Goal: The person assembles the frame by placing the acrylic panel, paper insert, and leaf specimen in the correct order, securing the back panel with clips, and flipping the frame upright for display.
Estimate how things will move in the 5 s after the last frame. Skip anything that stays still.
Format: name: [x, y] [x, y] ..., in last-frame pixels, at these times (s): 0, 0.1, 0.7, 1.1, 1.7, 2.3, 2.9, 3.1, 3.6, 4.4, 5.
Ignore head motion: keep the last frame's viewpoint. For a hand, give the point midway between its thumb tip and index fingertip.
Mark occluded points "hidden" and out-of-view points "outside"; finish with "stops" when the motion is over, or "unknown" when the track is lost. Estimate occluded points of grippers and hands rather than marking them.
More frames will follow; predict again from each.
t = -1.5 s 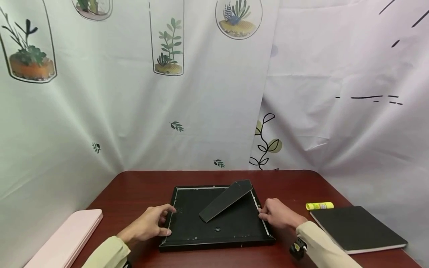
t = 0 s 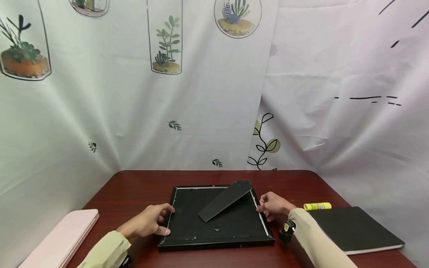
black picture frame with leaf specimens: [217, 216] [217, 216] [217, 216] [215, 216] [215, 209] [209, 200] [200, 190] [197, 185] [199, 182] [206, 181] [208, 178]
left hand: [168, 226] [168, 226] [169, 226] [170, 227] [167, 200] [162, 185] [168, 163] [173, 155] [188, 143] [177, 137] [177, 137]
right hand: [258, 212] [258, 212] [257, 211] [256, 213] [256, 213] [249, 216] [213, 213] [204, 207] [207, 200] [239, 182] [244, 173]

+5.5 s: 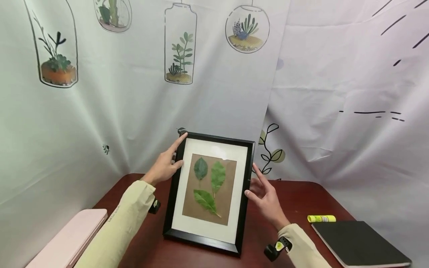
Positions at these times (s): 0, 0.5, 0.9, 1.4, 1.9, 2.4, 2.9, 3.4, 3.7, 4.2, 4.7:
black picture frame with leaf specimens: [210, 190] [206, 189] [202, 188] [205, 185] [206, 186] [215, 174] [210, 186] [208, 178] [207, 178] [220, 177] [226, 177]
left hand: [179, 148] [171, 156] [165, 171] [167, 184] [169, 187] [178, 176] [174, 189] [173, 182] [172, 185] [183, 198] [191, 198]
right hand: [247, 178] [242, 178] [238, 177] [233, 185] [227, 192] [235, 166] [233, 176] [228, 189] [228, 199] [245, 204] [250, 203]

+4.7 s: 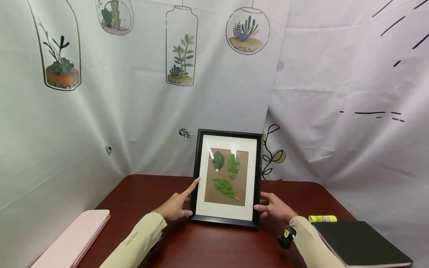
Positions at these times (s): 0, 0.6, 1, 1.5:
black picture frame with leaf specimens: [227, 177] [223, 167] [225, 172] [223, 177]
left hand: [192, 198] [190, 189] [193, 194] [188, 202]
right hand: [251, 203] [248, 189] [249, 195] [245, 202]

